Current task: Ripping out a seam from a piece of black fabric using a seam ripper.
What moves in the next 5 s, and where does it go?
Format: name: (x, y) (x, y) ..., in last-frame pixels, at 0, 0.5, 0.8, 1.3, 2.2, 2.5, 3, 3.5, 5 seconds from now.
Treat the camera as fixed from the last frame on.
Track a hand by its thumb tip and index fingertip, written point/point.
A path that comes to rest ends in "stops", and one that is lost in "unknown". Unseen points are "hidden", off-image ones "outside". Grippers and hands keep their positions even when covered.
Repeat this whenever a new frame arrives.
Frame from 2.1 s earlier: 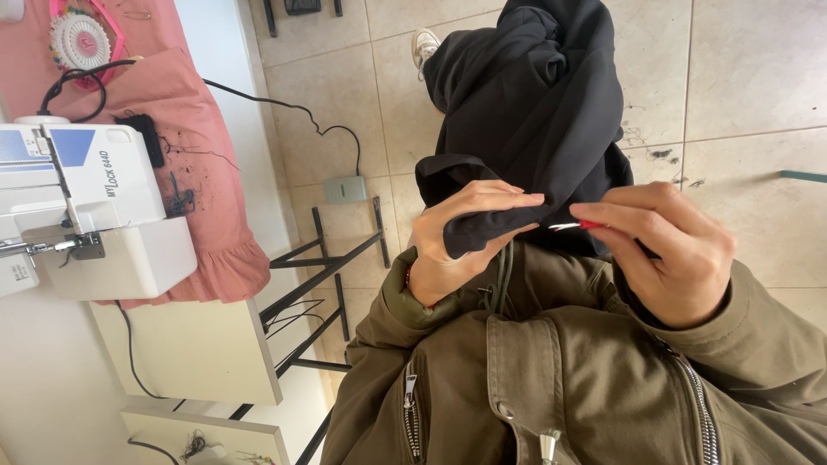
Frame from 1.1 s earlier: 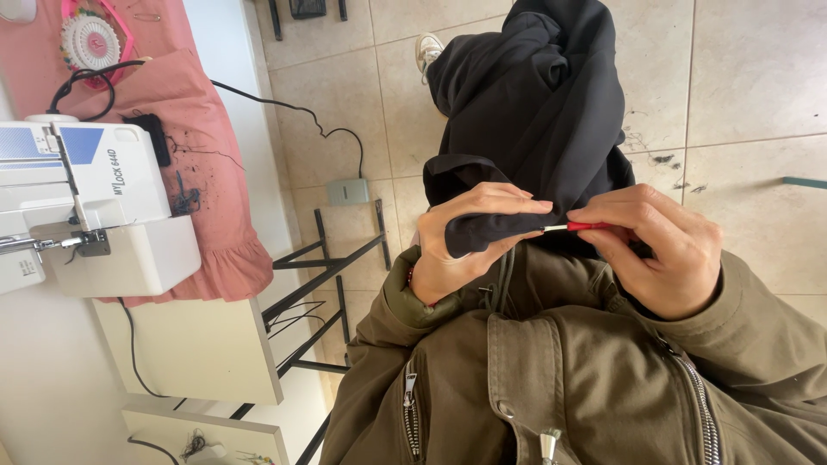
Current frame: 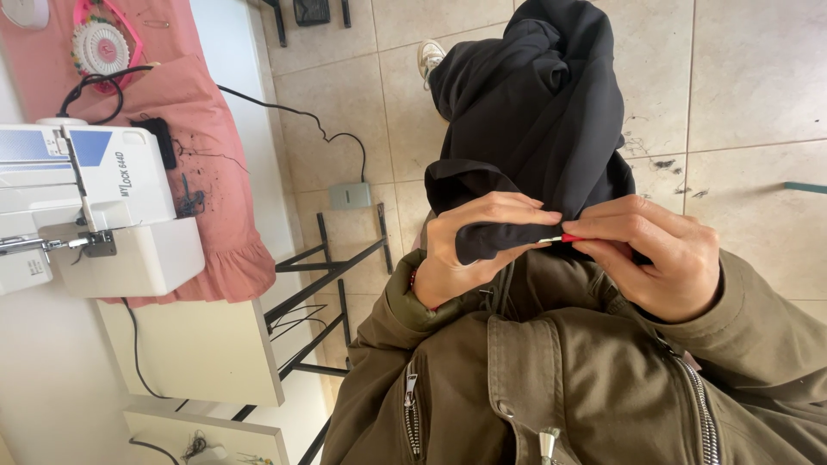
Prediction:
red-handled seam ripper: (571, 238) (574, 243) (575, 241) (619, 209) (570, 187) (593, 163) (581, 234) (574, 229) (573, 236)
left hand: (545, 247)/(546, 218) (546, 260)/(546, 219) (547, 249)/(546, 223) (536, 246)/(530, 202) (535, 244)/(523, 204) (534, 242)/(531, 214) (534, 239)/(529, 205) (534, 238)/(528, 205) (541, 247)/(537, 217)
right hand: (580, 242)/(579, 226) (585, 245)/(582, 230) (587, 245)/(583, 229) (613, 212)/(614, 194) (523, 209)/(511, 213) (586, 188)/(566, 177) (590, 240)/(576, 224) (591, 230)/(581, 219) (575, 242)/(577, 227)

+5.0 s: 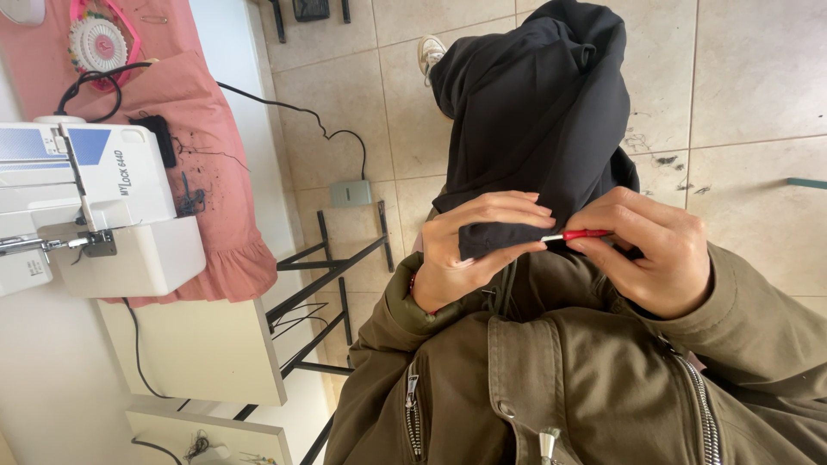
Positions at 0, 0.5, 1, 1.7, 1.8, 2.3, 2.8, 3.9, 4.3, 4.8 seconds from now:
black fabric: (543, 132) (541, 133) (542, 135) (542, 138) (541, 138) (537, 144) (487, 212) (535, 213) (543, 222) (531, 208)
red-handled seam ripper: (575, 235) (578, 236) (572, 242) (572, 245) (567, 244) (557, 248) (599, 89) (650, 146) (575, 172) (591, 188)
left hand: (543, 246)/(539, 216) (541, 252)/(542, 227) (548, 257)/(548, 228) (542, 261)/(550, 227) (541, 262)/(549, 229) (536, 261)/(540, 235) (440, 263)/(439, 250) (545, 218)/(516, 193) (529, 221)/(504, 228) (502, 217)/(474, 207)
right hand: (577, 241)/(579, 226) (581, 246)/(582, 229) (573, 250)/(575, 234) (580, 253)/(574, 242) (576, 252)/(570, 243) (566, 253)/(559, 243) (583, 131)/(595, 83) (623, 169)/(627, 152) (537, 194)/(539, 193) (538, 188)/(555, 193)

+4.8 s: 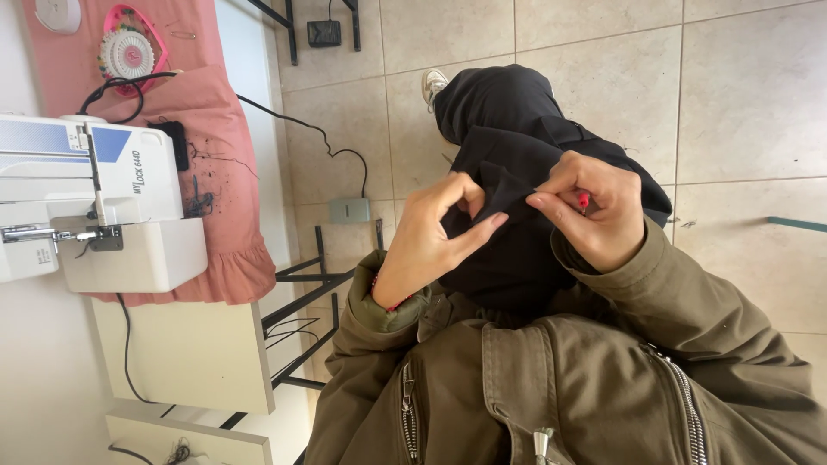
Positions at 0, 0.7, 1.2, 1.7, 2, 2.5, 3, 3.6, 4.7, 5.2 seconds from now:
black fabric: (527, 216) (524, 218) (522, 216) (526, 233) (529, 221) (524, 233) (534, 223) (537, 198) stops
red-handled seam ripper: (583, 199) (589, 206) (585, 202) (517, 194) (547, 172) (493, 158) (524, 148) (549, 237) stops
left hand: (501, 222)/(475, 213) (488, 212)/(476, 189) (493, 209)/(501, 208) (498, 228)/(481, 229) (510, 250)/(481, 237) (518, 255)/(505, 235) (509, 246)/(495, 232) (501, 236)/(491, 232) (504, 237)/(492, 231) (505, 240)/(500, 232)
right hand: (534, 198)/(550, 203) (534, 206)/(553, 209) (533, 207)/(554, 211) (523, 215)/(498, 210) (511, 199)/(529, 195) (475, 183)/(479, 203) (504, 167)/(499, 170) (560, 248)/(551, 231) (563, 234)/(551, 221) (565, 234)/(552, 228)

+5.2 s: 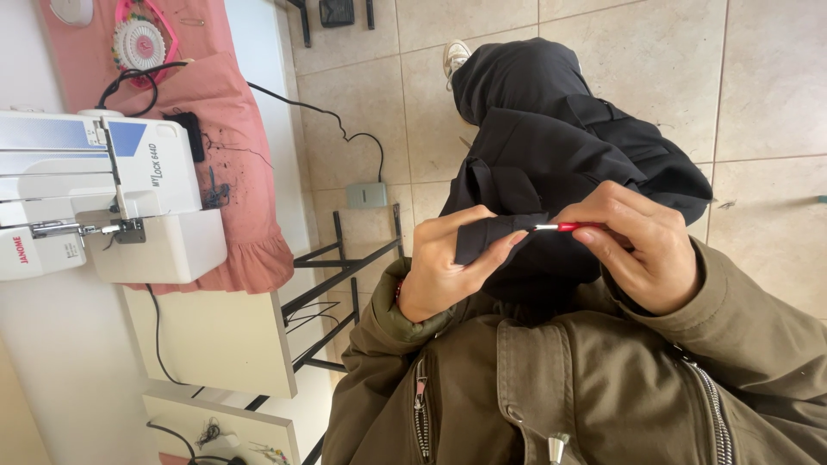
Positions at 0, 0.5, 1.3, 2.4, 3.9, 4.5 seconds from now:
red-handled seam ripper: (569, 227) (566, 230) (571, 233) (574, 235) (586, 183) (573, 187)
left hand: (519, 234)/(514, 226) (529, 237)/(519, 226) (533, 240)/(523, 229) (529, 242)/(527, 232) (516, 246)/(509, 252) (513, 227)/(498, 227)
right hand: (584, 227)/(569, 220) (577, 229)/(567, 222) (583, 235)/(575, 225) (585, 237)/(579, 227) (541, 220)/(537, 211) (530, 222)/(536, 208)

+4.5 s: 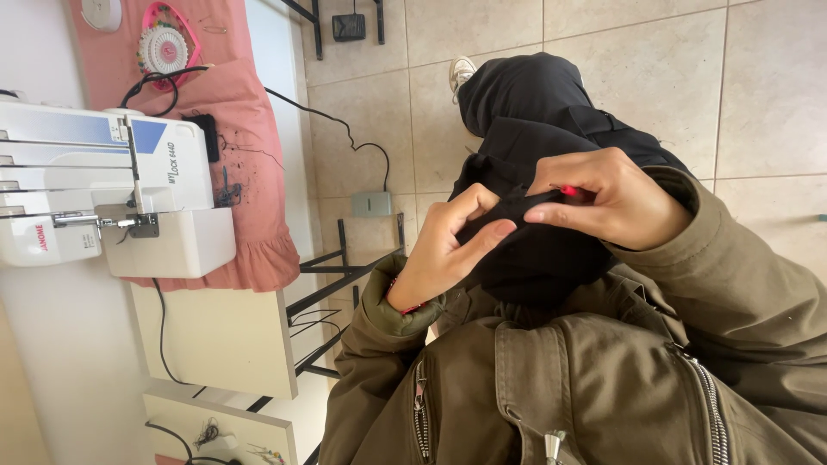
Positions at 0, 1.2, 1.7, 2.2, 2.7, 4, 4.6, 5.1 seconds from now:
black fabric: (543, 201) (543, 197) (548, 190) (549, 190) (549, 193) (549, 206) (505, 212) (525, 202)
red-handled seam ripper: (570, 191) (588, 206) (576, 225) (567, 224) (564, 232) (581, 213) (586, 198) (599, 209)
left hand: (513, 229)/(498, 229) (516, 234)/(505, 226) (516, 231)/(508, 223) (516, 232)/(508, 223) (518, 238)/(509, 231) (541, 260)/(510, 242) (515, 243)/(489, 233) (503, 212)/(491, 208)
right hand: (529, 224)/(535, 212) (594, 209)/(562, 188) (583, 237)/(564, 205) (575, 230)/(575, 214) (575, 233)/(573, 222) (553, 235)/(538, 202) (530, 208)/(539, 209) (541, 202)/(547, 197)

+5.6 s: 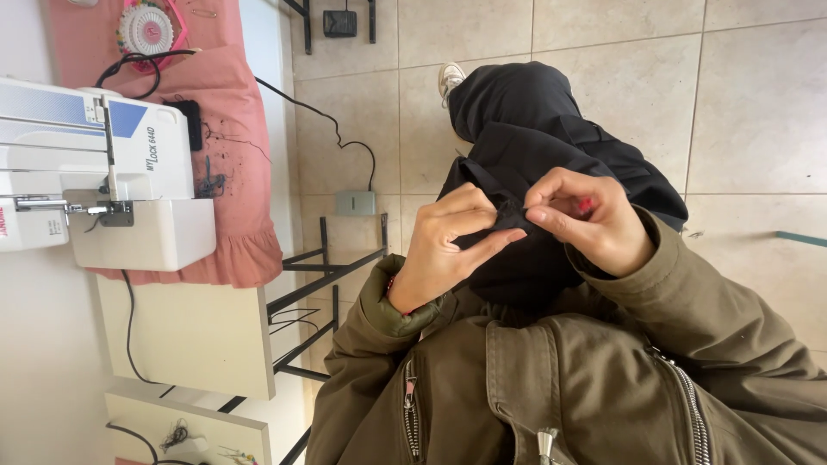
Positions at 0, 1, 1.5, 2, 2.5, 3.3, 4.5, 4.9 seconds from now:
black fabric: (530, 217) (546, 196) stops
red-handled seam ripper: (584, 204) (568, 234) (562, 231) (557, 236) (557, 242) (565, 244) (557, 247) (614, 197)
left hand: (521, 238)/(496, 228) (514, 239)/(513, 228) (517, 240)/(517, 228) (523, 250)/(515, 232) (527, 255)/(515, 240) (526, 259)/(521, 244) (542, 265)/(536, 248) (541, 262)/(530, 247)
right hand: (536, 215)/(537, 215) (582, 240)/(574, 223) (568, 236)/(567, 217) (565, 246)/(563, 228) (559, 249)/(563, 234) (569, 253)/(573, 235) (561, 258)/(563, 243) (607, 218)/(603, 200)

